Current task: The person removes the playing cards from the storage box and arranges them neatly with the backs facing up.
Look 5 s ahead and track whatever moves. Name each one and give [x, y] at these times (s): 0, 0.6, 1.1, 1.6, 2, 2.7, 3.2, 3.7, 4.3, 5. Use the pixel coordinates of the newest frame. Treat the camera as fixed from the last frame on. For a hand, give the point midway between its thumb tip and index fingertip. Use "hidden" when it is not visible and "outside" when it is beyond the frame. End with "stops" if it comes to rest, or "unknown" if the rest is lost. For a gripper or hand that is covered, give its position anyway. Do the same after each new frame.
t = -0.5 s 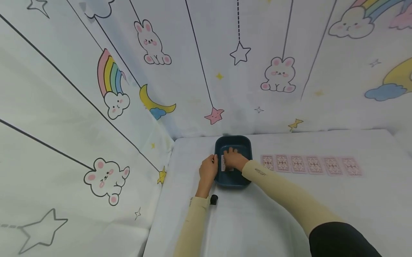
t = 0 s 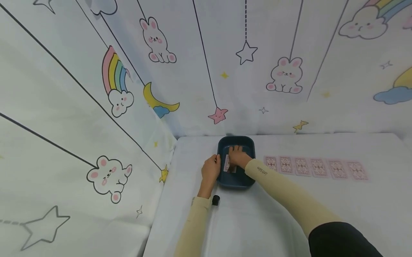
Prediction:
pink-backed playing card: [227, 163] [231, 161] [239, 157] [253, 154] [264, 152] [284, 156] [296, 160] [310, 163] [328, 167] [359, 168]
right hand: [230, 159] [232, 155] [242, 151] [255, 149] [267, 147] [287, 150] [299, 154] [312, 157] [330, 160] [361, 161]

